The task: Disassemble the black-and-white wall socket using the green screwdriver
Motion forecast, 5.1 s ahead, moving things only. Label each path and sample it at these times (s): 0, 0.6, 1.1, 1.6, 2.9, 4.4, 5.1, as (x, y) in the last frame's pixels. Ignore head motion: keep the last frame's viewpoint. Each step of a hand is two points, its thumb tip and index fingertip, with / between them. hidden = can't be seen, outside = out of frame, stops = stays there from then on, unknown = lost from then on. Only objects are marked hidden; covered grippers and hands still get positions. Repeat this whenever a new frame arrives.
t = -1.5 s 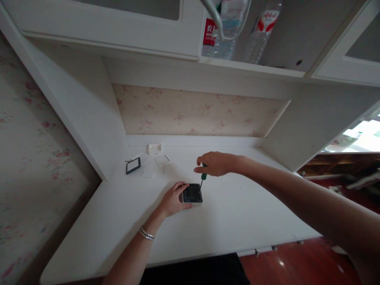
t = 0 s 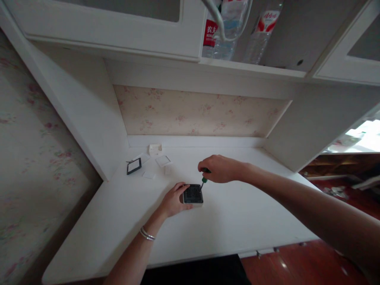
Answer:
green screwdriver: (204, 179) (194, 179) (193, 180) (191, 176) (187, 177) stops
right hand: (205, 173)/(202, 174) (197, 172)/(196, 175) (195, 173)/(195, 175) (186, 179)/(187, 175) (181, 176)/(180, 172) (185, 174)/(179, 171) (187, 176)/(179, 172)

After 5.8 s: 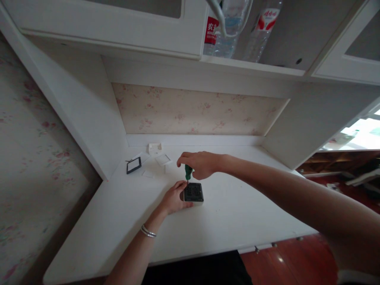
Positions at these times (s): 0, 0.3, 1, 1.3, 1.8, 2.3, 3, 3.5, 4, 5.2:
green screwdriver: (188, 176) (190, 177) (188, 175) (189, 173) (189, 175) (190, 175) (192, 175) (207, 167) (214, 191) hidden
left hand: (193, 206)/(190, 183) (193, 206)/(190, 183) (193, 206)/(190, 183) (193, 206)/(190, 183) (193, 205)/(190, 183) (192, 206)/(190, 183) (193, 206)/(191, 183) (192, 204)/(189, 183) (193, 205)/(190, 184) (200, 202)/(192, 178)
right hand: (190, 174)/(180, 168) (190, 175)/(181, 169) (189, 173)/(180, 168) (188, 171)/(180, 167) (185, 170)/(180, 165) (191, 172)/(181, 168) (189, 172)/(184, 169) (214, 167)/(209, 166) (219, 198)/(216, 194) (210, 188)/(205, 181)

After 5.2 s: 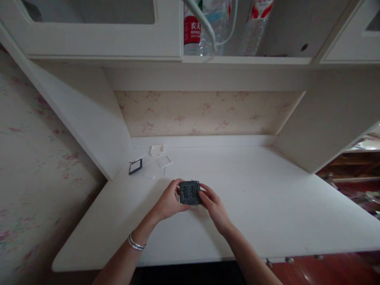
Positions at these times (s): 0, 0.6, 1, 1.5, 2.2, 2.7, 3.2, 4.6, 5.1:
left hand: (190, 206)/(184, 181) (184, 199)/(179, 182) (185, 197)/(186, 190) (185, 197)/(185, 190) (184, 196)/(186, 191) (183, 195)/(185, 191) (183, 196)/(184, 191) (184, 199)/(185, 194) (187, 200)/(187, 197)
right hand: (200, 192)/(198, 184) (200, 194)/(198, 186) (201, 194)/(198, 187) (202, 196)/(199, 190) (203, 196)/(201, 189) (203, 197)/(201, 190) (202, 197)/(201, 189) (201, 198)/(198, 194) (200, 199)/(199, 196)

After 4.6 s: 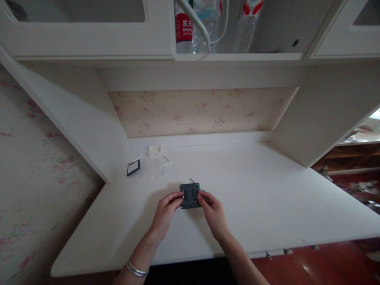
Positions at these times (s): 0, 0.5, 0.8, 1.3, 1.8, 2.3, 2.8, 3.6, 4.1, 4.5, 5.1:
black socket module: (190, 196) (190, 197) (190, 197) (189, 198) (191, 196) (191, 194) (203, 192) (204, 192) (190, 186) (171, 185) (162, 179)
small metal screw: hidden hidden (184, 196) (185, 198) (185, 194) (181, 184) (175, 167) (168, 147) stops
small metal screw: hidden hidden hidden hidden hidden hidden hidden hidden hidden (178, 183) (162, 173)
left hand: (183, 199)/(183, 194) (185, 199)/(186, 196) (185, 198)/(185, 196) (186, 198)/(184, 198) (187, 197)/(188, 195) (182, 185)/(182, 185) (177, 162)/(177, 162) (171, 165)/(172, 162) (174, 174)/(178, 174) (162, 183)/(170, 185) (157, 177)/(162, 180)
right hand: (200, 196)/(197, 193) (199, 197)/(197, 195) (199, 198)/(198, 196) (199, 198)/(198, 196) (200, 198)/(198, 196) (201, 194)/(199, 193) (212, 194)/(210, 190) (212, 195)/(211, 192) (199, 186)/(197, 185) (178, 183)/(178, 183) (166, 174)/(161, 174)

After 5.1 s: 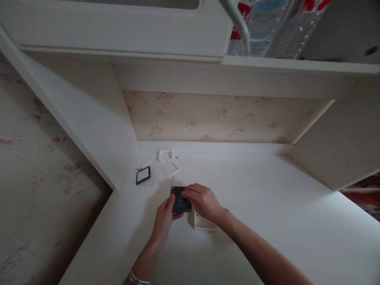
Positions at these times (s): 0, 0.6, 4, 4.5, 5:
green screwdriver: (230, 223) (230, 223) (230, 223) (230, 223) (211, 235)
black socket module: (181, 199) (167, 202) (193, 164) stops
small metal screw: (183, 193) (181, 163) hidden hidden hidden
left hand: (175, 196)/(178, 198) (162, 205)/(162, 205) unknown
right hand: (187, 196)/(181, 195) (182, 160)/(182, 161) (252, 230)/(246, 222) (254, 234)/(249, 226) (213, 242)/(209, 226)

